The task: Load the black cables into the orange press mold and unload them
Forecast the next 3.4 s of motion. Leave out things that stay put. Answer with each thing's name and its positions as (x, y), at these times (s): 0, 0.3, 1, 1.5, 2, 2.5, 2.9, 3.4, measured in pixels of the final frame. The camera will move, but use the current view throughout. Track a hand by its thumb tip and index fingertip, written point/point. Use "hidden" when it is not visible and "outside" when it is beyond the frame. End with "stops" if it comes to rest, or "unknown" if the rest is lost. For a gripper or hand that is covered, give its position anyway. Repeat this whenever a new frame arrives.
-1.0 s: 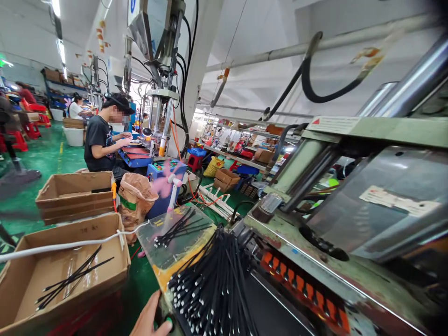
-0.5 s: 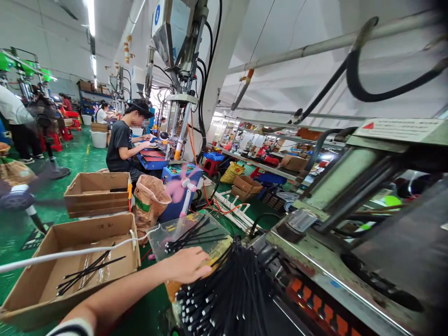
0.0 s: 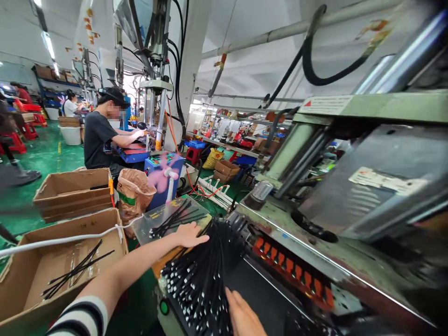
black cable: hidden hidden hidden hidden hidden outside (335, 274) (316, 278)
black cable: hidden hidden hidden hidden hidden (217, 248) (298, 277) (319, 278)
left hand: (211, 242)/(202, 235) (203, 233)/(201, 235) (201, 231)/(196, 232) (199, 228)/(195, 234) (222, 231)/(214, 229) (235, 224)/(229, 226) (343, 252)/(341, 257) (368, 259)/(350, 265)
right hand: (239, 322)/(227, 294) (227, 316)/(213, 290) (223, 310)/(216, 304) (247, 267)/(240, 263) outside outside (325, 304)/(314, 306) (280, 301)/(274, 292)

